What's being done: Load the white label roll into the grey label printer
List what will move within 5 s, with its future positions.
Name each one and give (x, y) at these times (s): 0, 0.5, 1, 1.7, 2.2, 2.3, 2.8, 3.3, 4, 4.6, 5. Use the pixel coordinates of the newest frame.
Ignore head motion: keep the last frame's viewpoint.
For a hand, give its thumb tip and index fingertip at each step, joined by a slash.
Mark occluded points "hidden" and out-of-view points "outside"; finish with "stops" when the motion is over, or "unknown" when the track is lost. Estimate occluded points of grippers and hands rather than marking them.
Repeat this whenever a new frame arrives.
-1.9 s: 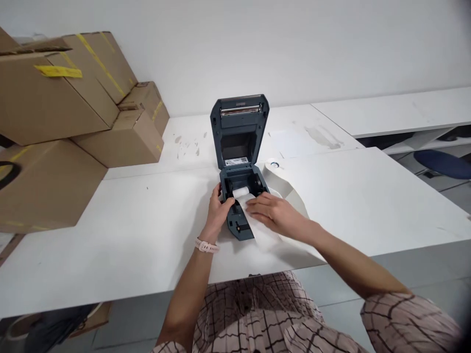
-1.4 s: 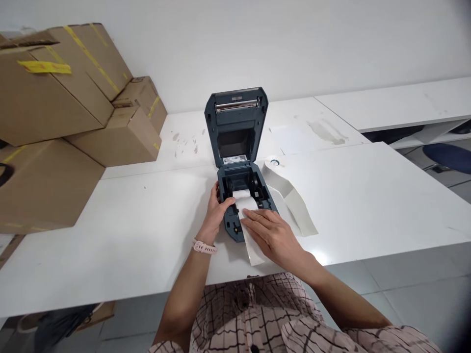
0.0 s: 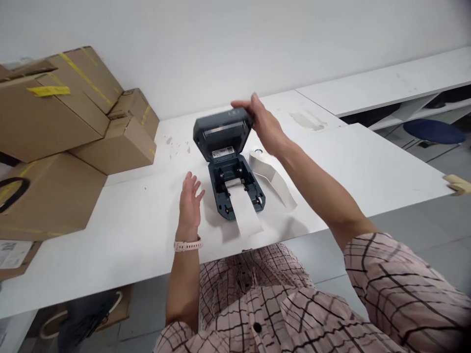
grey label printer: (230, 169) (235, 183) (235, 185) (233, 188) (234, 178) (230, 170) (226, 164) stops
small narrow white paper roll: (233, 183) (233, 183) (233, 183) (233, 183) (233, 183) (233, 183) (232, 183) (254, 174) (288, 169) stops
large wide white label roll: (257, 156) (257, 156) (257, 156) (257, 156) (257, 156) (257, 156) (257, 156) (257, 156) (257, 156) (258, 151) (228, 177)
left hand: (186, 178)/(191, 171) (231, 195)/(220, 182) (229, 222)/(233, 230) (217, 217)/(210, 204) (202, 175)/(199, 163) (210, 172)/(200, 162) (224, 182)/(209, 168) (218, 187)/(202, 169) stops
right hand: (252, 92)/(229, 110) (251, 190)/(254, 169) (252, 189)/(254, 172) (241, 208)/(234, 197) (247, 154)/(247, 125) (235, 131)/(239, 102) (230, 164)/(223, 168) (257, 182)/(239, 180) (293, 170)/(281, 156) (256, 154)/(248, 146) (233, 186)/(221, 173)

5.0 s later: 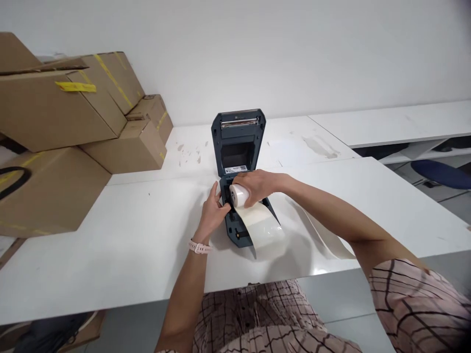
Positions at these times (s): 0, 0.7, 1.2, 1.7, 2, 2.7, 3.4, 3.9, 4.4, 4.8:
grey label printer: (242, 182) (242, 179) (242, 180) (240, 177) (246, 179) (250, 202) (249, 205) (255, 206) stops
right hand: (247, 207)/(235, 190) (252, 222)/(239, 210) (245, 242)/(239, 221) (269, 214)/(257, 192) (271, 82)/(248, 102) (270, 215)/(271, 190) (273, 217)/(271, 193) (261, 231)/(254, 217) (289, 223)/(280, 205) (292, 223)/(279, 202)

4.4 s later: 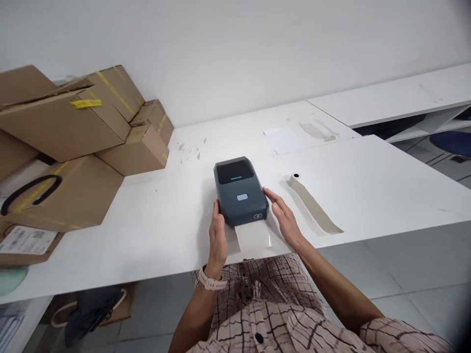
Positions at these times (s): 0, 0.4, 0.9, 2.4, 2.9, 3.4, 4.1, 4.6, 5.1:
grey label printer: (240, 191) (240, 189) (233, 173) (234, 171) (233, 171) stops
small narrow white paper roll: (294, 179) (294, 179) (294, 179) (294, 179) (261, 167) (237, 190) stops
left hand: (219, 215)/(214, 200) (215, 212)/(213, 196) (225, 189)/(217, 179) (222, 193)/(220, 181) (222, 194)/(220, 182) (224, 194)/(220, 182) (228, 190)/(221, 180) (229, 189)/(221, 179) (211, 183)/(222, 181)
right hand: (272, 204)/(266, 189) (273, 202)/(263, 186) (240, 132)/(248, 106) (296, 170)/(284, 158) (265, 178)/(255, 175) (236, 196)/(231, 190) (241, 215)/(232, 210) (243, 219)/(233, 212) (245, 98)/(231, 101)

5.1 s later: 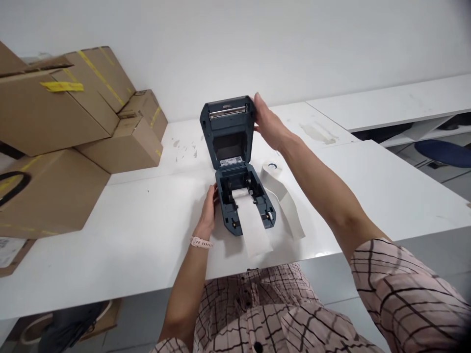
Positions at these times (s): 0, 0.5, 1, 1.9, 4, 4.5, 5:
grey label printer: (235, 171) (244, 194) (246, 194) (246, 199) (238, 179) (236, 174) (236, 174)
small narrow white paper roll: (240, 193) hidden hidden hidden hidden (233, 170) (264, 179)
left hand: (212, 185)/(223, 182) (235, 200)/(213, 182) (238, 207)/(219, 192) (244, 240)/(241, 251) (228, 193)/(205, 170) stops
right hand: (258, 91)/(239, 93) (262, 203)/(265, 179) (262, 205)/(264, 184) (248, 222)/(241, 215) unknown

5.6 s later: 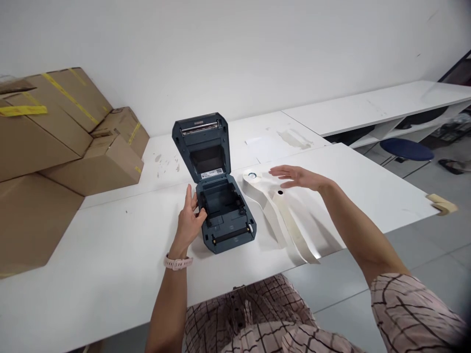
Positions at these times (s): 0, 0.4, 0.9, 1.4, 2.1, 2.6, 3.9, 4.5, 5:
grey label printer: (216, 186) (217, 187) (217, 183) (216, 184) (215, 182) (214, 184) (225, 210) (224, 210) (220, 211)
large wide white label roll: (252, 180) (254, 177) (220, 199) stops
left hand: (207, 207)/(186, 186) (207, 208)/(188, 186) (206, 210)/(190, 186) (206, 210)/(191, 186) (205, 206)/(192, 191) (226, 231)/(195, 208) (213, 233)/(195, 218) (241, 265)/(237, 274) (203, 248)/(195, 231)
right hand: (279, 189)/(267, 174) (253, 183)/(242, 169) (223, 213)/(214, 198) (229, 248)/(215, 225) (236, 272)/(216, 230) (220, 101)/(210, 108) (243, 221)/(246, 201) (244, 220)/(246, 199) (226, 238)/(218, 227)

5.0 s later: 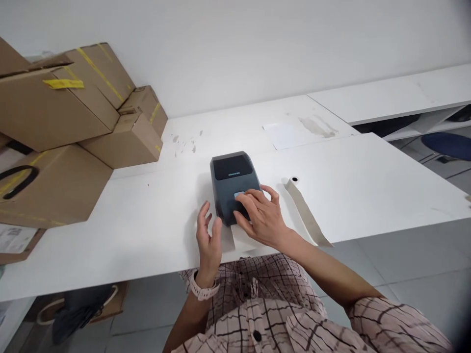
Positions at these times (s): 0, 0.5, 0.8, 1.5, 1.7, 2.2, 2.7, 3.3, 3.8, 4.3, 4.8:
grey label printer: (235, 187) (238, 189) (238, 179) (229, 166) (232, 170) (231, 168) (233, 168) (231, 166) stops
small narrow white paper roll: (293, 182) (293, 182) (293, 182) (293, 182) (293, 182) (293, 182) (293, 182) (295, 180) (232, 188) stops
large wide white label roll: (233, 180) (233, 180) (233, 180) (233, 180) (233, 180) (232, 180) (266, 160) stops
left hand: (216, 219)/(209, 205) (219, 216)/(210, 199) (201, 188)/(203, 174) (222, 187)/(214, 176) (221, 189)/(215, 176) (219, 191)/(215, 176) (220, 190)/(216, 175) (219, 190)/(215, 175) (220, 190)/(216, 176) (226, 186)/(218, 174) (227, 185)/(218, 173)
right hand: (239, 212)/(232, 201) (267, 209)/(265, 187) (255, 174)/(253, 149) (224, 91)/(232, 82) (220, 145)/(217, 126) (242, 191)/(216, 165) (265, 168)/(261, 151) (295, 185)/(282, 185) (232, 190)/(228, 185) (243, 214)/(232, 210) (242, 218)/(232, 210)

